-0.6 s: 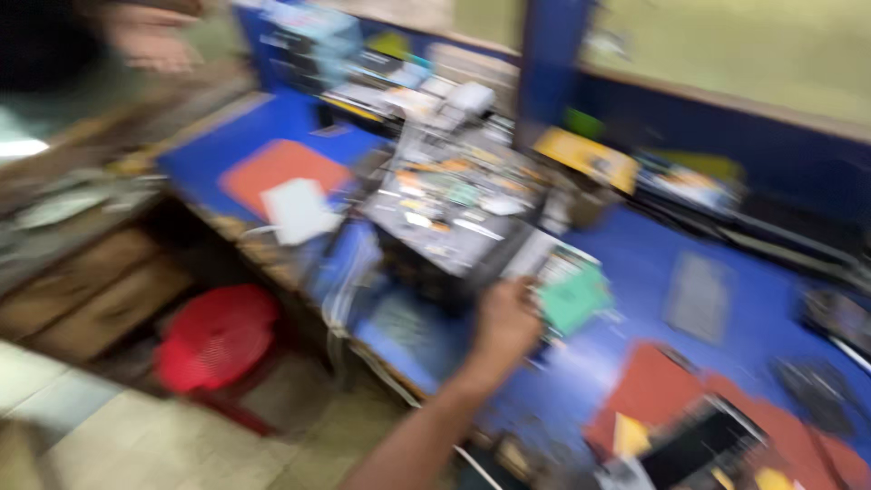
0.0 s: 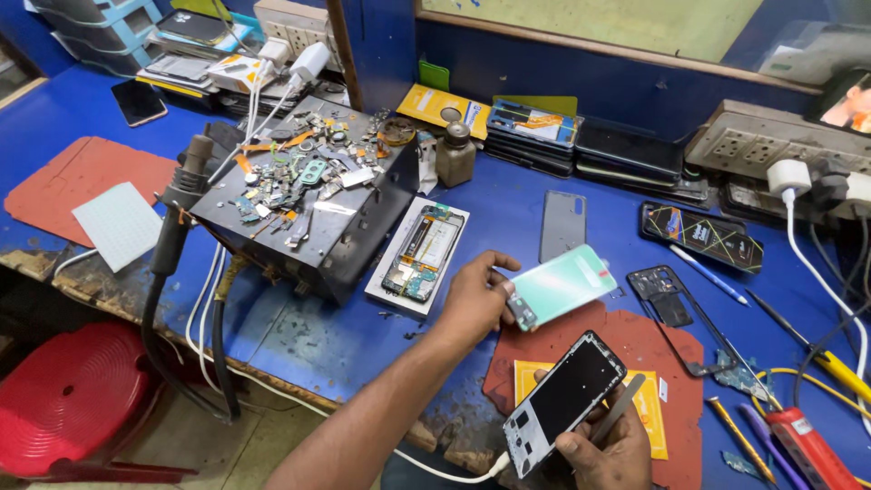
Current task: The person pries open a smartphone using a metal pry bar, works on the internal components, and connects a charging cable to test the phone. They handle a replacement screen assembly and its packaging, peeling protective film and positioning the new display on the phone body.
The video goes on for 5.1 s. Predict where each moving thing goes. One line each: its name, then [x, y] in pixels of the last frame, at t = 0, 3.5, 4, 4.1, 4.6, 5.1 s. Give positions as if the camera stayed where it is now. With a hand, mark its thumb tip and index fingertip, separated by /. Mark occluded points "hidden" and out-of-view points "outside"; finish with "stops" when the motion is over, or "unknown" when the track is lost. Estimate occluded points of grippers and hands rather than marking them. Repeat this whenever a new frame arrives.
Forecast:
opened smartphone body with black and silver face: [565, 400] hidden hidden hidden [579, 422] [578, 453]
replacement screen with green film: [559, 287] hidden hidden hidden [570, 315] [570, 315]
white charging cable: [408, 460] hidden hidden hidden [381, 448] [340, 419]
left hand: [511, 285]/[515, 270] outside [4, 347]/outside [209, 440]/[237, 444] outside [536, 478]/[545, 426]

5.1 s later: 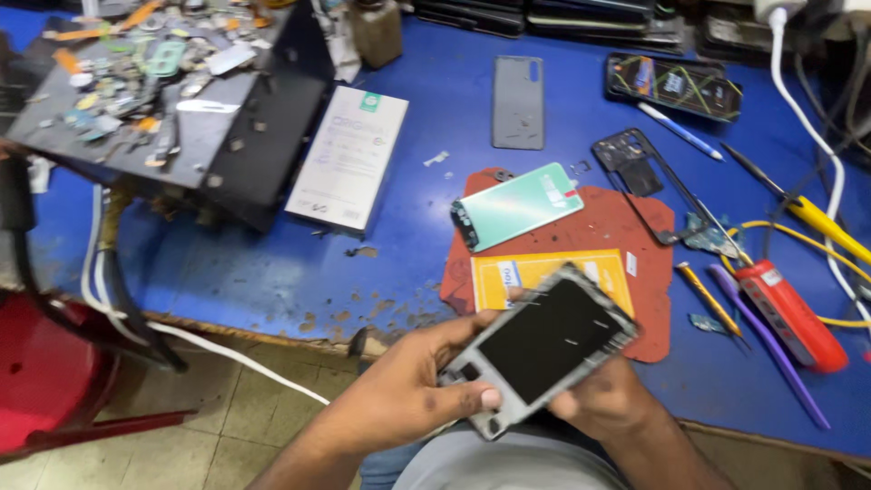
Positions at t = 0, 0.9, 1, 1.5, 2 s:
opened smartphone body with black and silver face: [538, 351] [477, 263] [475, 262] [475, 255] [439, 261]
flat metal pry tool: hidden [655, 339] [647, 340] [584, 348] [520, 318]
white charging cable: [252, 365] [332, 351] [333, 350] [333, 334] [307, 332]
left hand: [490, 387]/[499, 328] [473, 300]/[475, 281] [472, 300]/[475, 281] [470, 305]/[468, 276] [447, 316]/[437, 282]
right hand: [559, 393]/[527, 302] [614, 345]/[612, 331] [610, 345]/[608, 332] [544, 360]/[539, 344] [485, 343]/[489, 346]

